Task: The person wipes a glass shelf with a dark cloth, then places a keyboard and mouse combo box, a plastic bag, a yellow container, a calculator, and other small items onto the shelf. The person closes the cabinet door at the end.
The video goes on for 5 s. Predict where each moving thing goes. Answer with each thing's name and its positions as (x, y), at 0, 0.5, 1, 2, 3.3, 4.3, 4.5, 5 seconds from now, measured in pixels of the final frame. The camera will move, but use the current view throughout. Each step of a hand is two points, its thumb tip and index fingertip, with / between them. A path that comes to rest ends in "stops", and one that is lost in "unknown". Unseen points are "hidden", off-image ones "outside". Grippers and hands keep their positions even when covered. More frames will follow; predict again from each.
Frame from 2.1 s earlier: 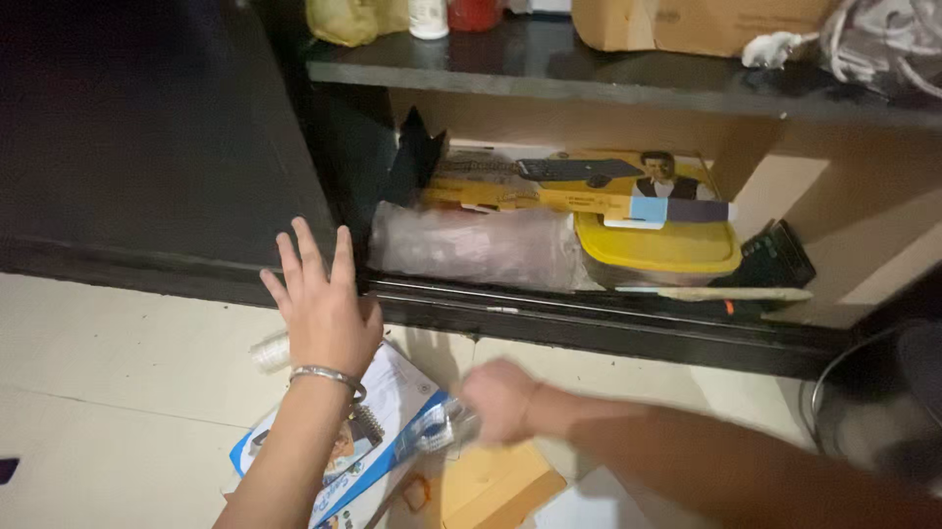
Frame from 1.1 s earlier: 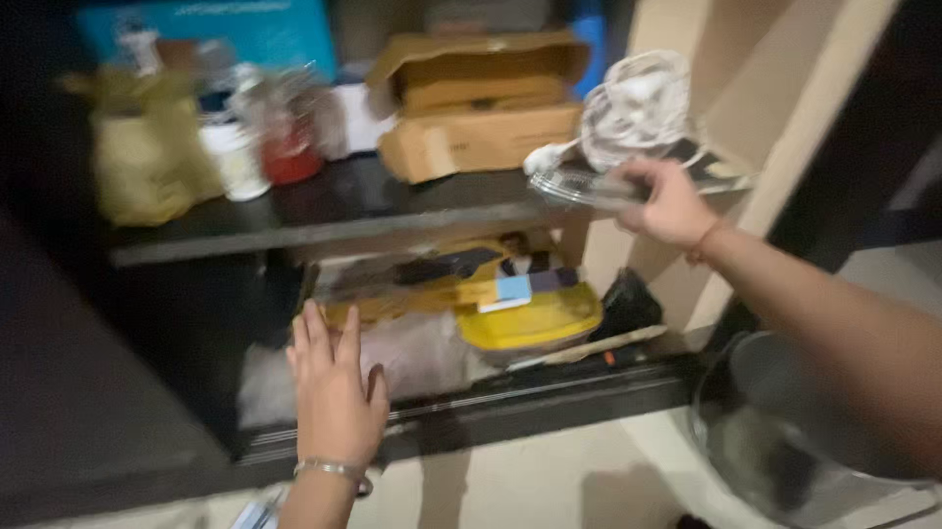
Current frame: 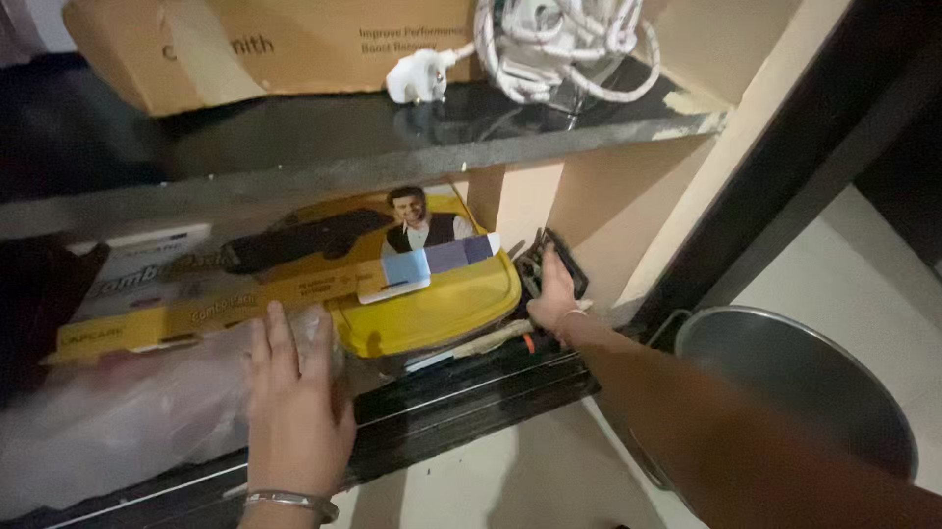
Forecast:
shiny metal plier-like tool: (533, 269) (577, 287) stops
left hand: (341, 400)/(324, 313) (252, 498)/(232, 413) outside unknown
right hand: (535, 298)/(551, 240) (493, 341)/(488, 257) (166, 520)/(179, 360) outside unknown

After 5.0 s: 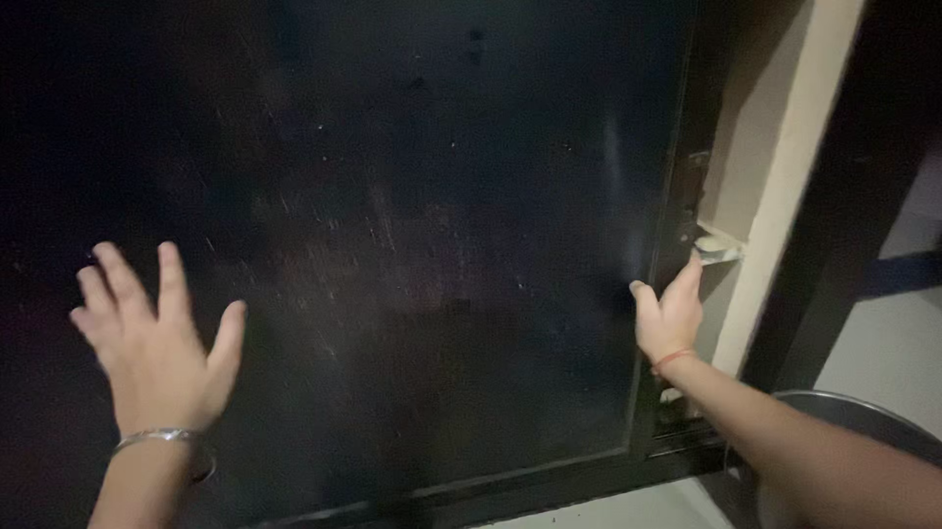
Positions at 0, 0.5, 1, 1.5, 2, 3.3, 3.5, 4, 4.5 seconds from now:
black sliding cabinet door: (383, 250) outside stops
left hand: (235, 308)/(155, 249) (227, 231)/(140, 164) (231, 209)/(191, 113) (173, 230)/(115, 107) (84, 128)/outside (188, 239)/(138, 143) (208, 229)/(149, 130) (231, 135)/outside (212, 119)/outside
right hand: (634, 285)/(697, 251) (444, 385)/(451, 271) (606, 190)/(713, 107) (599, 133)/(741, 28) (591, 118)/outside (566, 176)/(653, 84) (562, 174)/(655, 71) (549, 115)/outside (563, 107)/outside

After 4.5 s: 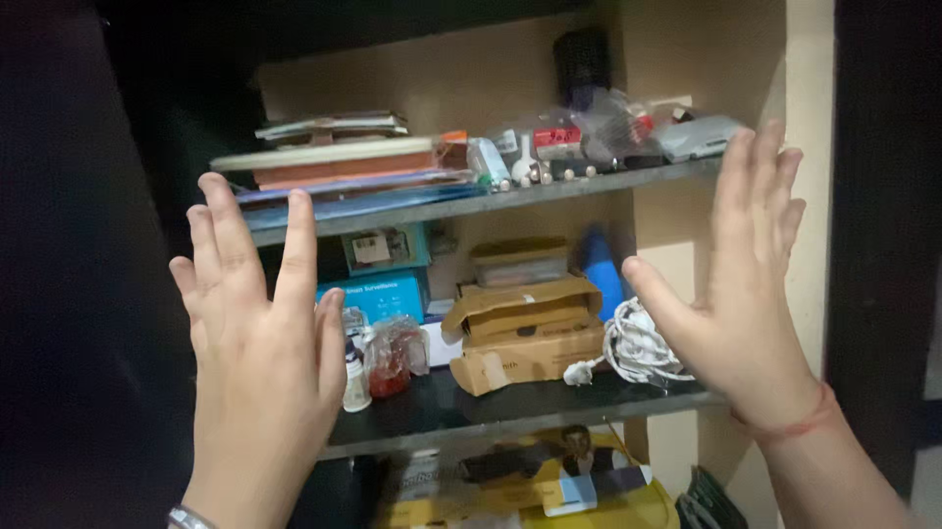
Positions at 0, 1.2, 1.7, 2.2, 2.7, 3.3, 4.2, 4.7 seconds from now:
black sliding cabinet door: (66, 294) (66, 294) (62, 480) (93, 509) (142, 492) (350, 514) (465, 422) (491, 407)
left hand: (339, 296)/(296, 202) (286, 375)/(232, 304) (233, 440)/(164, 450) (233, 474)/(174, 466) (297, 480)/(274, 459) (482, 447)/(484, 432) (402, 419)/(363, 340) (410, 430)/(391, 353)
right hand: (630, 273)/(743, 136) (617, 309)/(691, 202) (549, 366)/(593, 272) (550, 418)/(592, 333) (532, 376)/(575, 290) (498, 459)/(482, 404) (773, 409)/(754, 339) (890, 415)/(844, 323)

